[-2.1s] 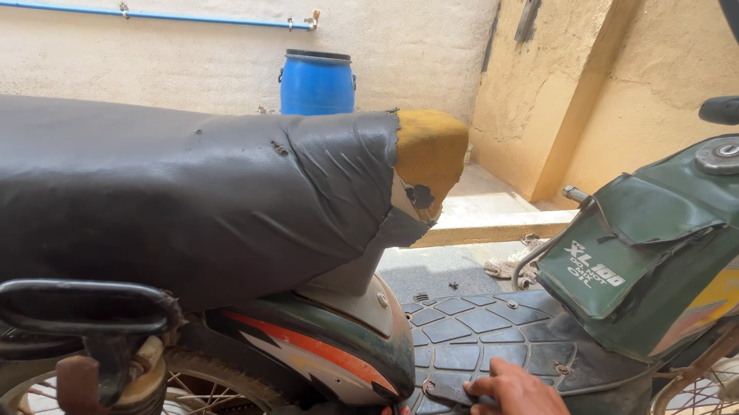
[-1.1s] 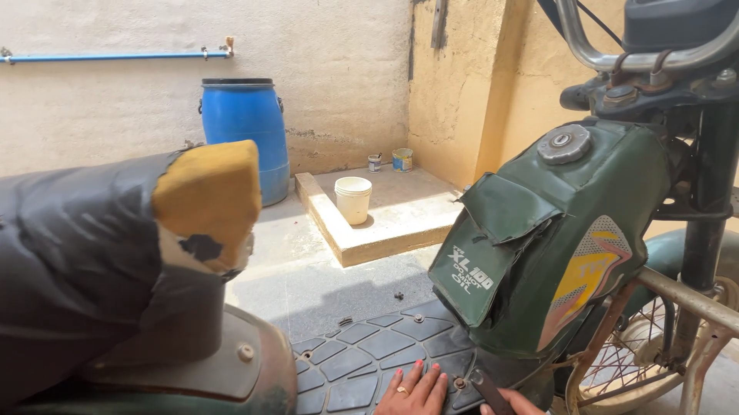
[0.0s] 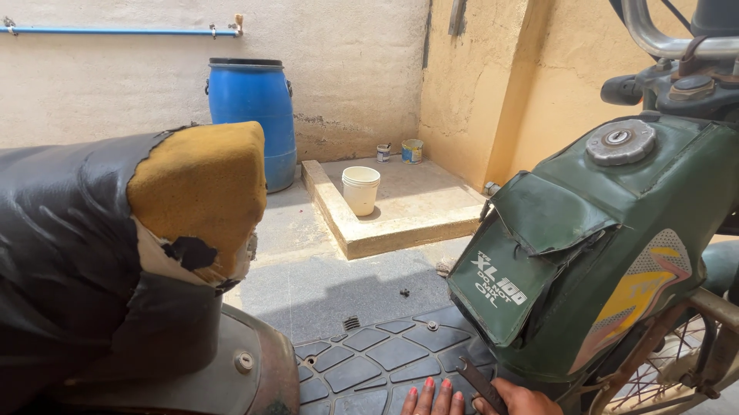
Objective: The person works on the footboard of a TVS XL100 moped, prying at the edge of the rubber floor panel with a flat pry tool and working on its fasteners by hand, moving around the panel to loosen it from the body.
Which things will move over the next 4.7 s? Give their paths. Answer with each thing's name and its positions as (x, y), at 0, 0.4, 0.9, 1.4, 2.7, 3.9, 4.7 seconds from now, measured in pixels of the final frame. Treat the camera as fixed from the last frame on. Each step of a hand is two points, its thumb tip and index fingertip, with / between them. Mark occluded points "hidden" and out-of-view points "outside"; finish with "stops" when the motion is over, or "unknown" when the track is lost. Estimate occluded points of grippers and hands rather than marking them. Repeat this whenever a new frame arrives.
flat dark metal wrench: (483, 386) outside outside outside outside outside outside
black patterned rubber floor panel: (383, 369) (383, 369) (383, 369) (383, 369) (383, 369) (383, 369) (427, 364)
left hand: (461, 403)/(456, 392) outside/(470, 387) outside/(493, 389) outside/(505, 391) outside/(522, 394) outside/(529, 398) (505, 393)/(477, 357)
right hand: (480, 402)/(490, 397) (512, 413)/(517, 408) outside outside outside outside outside

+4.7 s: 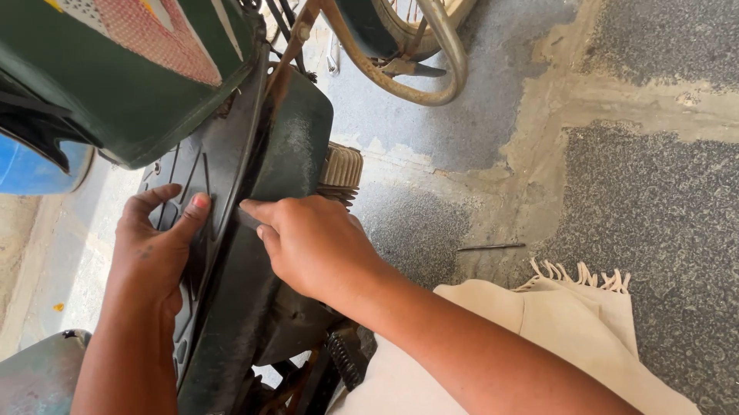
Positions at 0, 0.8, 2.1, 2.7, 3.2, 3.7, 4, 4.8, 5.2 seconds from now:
flat dark metal wrench: (251, 219) (304, 178) (306, 165) (307, 173) (296, 168) (298, 171) (295, 170) (289, 156) hidden
black patterned rubber floor panel: (179, 236) (193, 222) (214, 194) (209, 195) (208, 190) (208, 189) (205, 191) (207, 185) (212, 186)
left hand: (206, 197)/(177, 191) (219, 189)/(167, 170) (260, 202)/(244, 178) (259, 204)/(240, 176) (258, 202)/(240, 173) (258, 202)/(239, 173) (256, 204)/(238, 175) (254, 198)/(236, 168) (259, 200)/(241, 169)
right hand: (262, 229)/(246, 203) (324, 190)/(321, 185) (320, 177)/(320, 197) (342, 194)/(333, 191) (328, 193)/(312, 170) (328, 190)/(316, 172) (327, 195)/(313, 172) (314, 186)/(315, 177) (303, 196)/(312, 192)

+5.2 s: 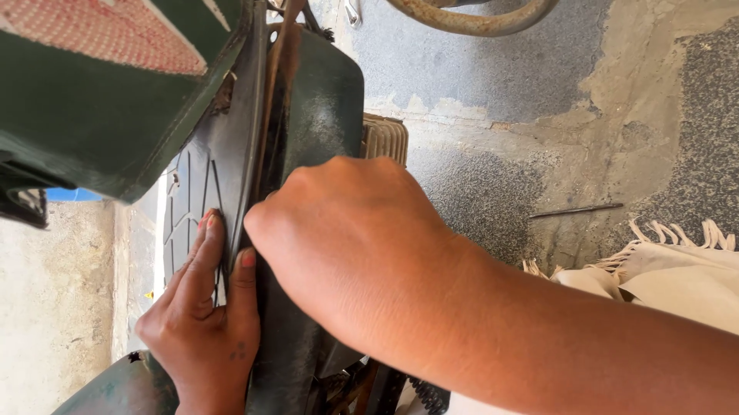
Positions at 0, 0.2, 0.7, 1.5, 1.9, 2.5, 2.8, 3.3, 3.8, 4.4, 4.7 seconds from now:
black patterned rubber floor panel: (194, 225) (191, 227) (187, 227) (192, 229) (186, 228) (189, 240) (186, 242) (176, 261) (155, 300) (157, 305) (187, 269)
left hand: (243, 250)/(210, 218) (243, 251)/(208, 219) (238, 249)/(206, 219) (240, 252)/(215, 222) (240, 254)/(211, 222) (244, 258)/(211, 221) (236, 261)/(211, 223) (240, 264)/(208, 228) (235, 267)/(199, 236) (237, 277)/(183, 247) (240, 264)/(203, 236)
right hand: (287, 258)/(298, 248) (282, 245)/(293, 230) (264, 247)/(272, 236) (269, 221)/(272, 200) (269, 231)/(273, 217) (266, 254)/(282, 240) (274, 253)/(291, 256) (283, 255)/(294, 259) (254, 276)/(254, 246) (258, 263)/(261, 246) (287, 236)/(297, 232)

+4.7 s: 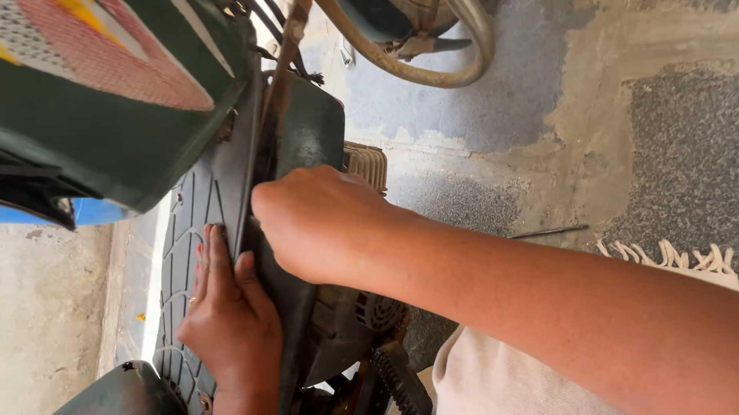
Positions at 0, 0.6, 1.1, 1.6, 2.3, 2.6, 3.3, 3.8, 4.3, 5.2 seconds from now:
black patterned rubber floor panel: (200, 256) (206, 232) (201, 230) (202, 229) (203, 226) (200, 224) (200, 230) (209, 231) (207, 229) (210, 237)
left hand: (243, 255)/(215, 230) (255, 249)/(230, 222) (255, 248)/(227, 216) (251, 245)/(231, 218) (247, 248)/(234, 219) (249, 248)/(229, 218) (250, 245)/(228, 218) (257, 242)/(238, 223) (255, 241)/(232, 222) (287, 258)/(228, 216)
right hand: (282, 230)/(291, 229) (297, 229)/(303, 225) (283, 235)/(290, 227) (290, 245)/(296, 234) (310, 221)/(322, 231) (318, 227)/(320, 233) (309, 223)/(311, 221) (300, 230)/(309, 227) (293, 233)/(304, 230) (296, 233)/(303, 225)

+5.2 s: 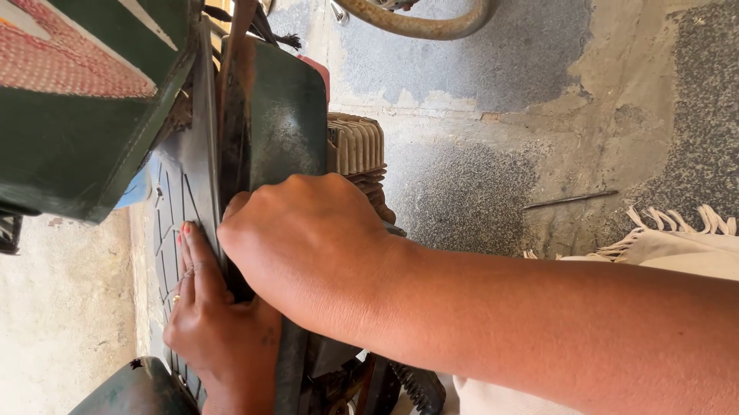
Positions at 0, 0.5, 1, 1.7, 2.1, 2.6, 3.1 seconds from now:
flat dark metal wrench: hidden (200, 217) (185, 248) (200, 231) (208, 231) (238, 215) (245, 209)
black patterned rubber floor panel: (184, 236) (175, 263) (164, 307) stops
left hand: (267, 266)/(187, 225) (247, 263)/(154, 226) (230, 277)/(117, 254) (164, 290)/(96, 267) (105, 288)/(58, 259) (106, 218)/(47, 229) (108, 221)/(14, 221)
right hand: (264, 251)/(273, 239) (222, 245)/(222, 231) (195, 271)/(222, 248) (196, 249)/(232, 240) (201, 247)/(241, 247) (242, 233)/(274, 225) (250, 229)/(285, 234)

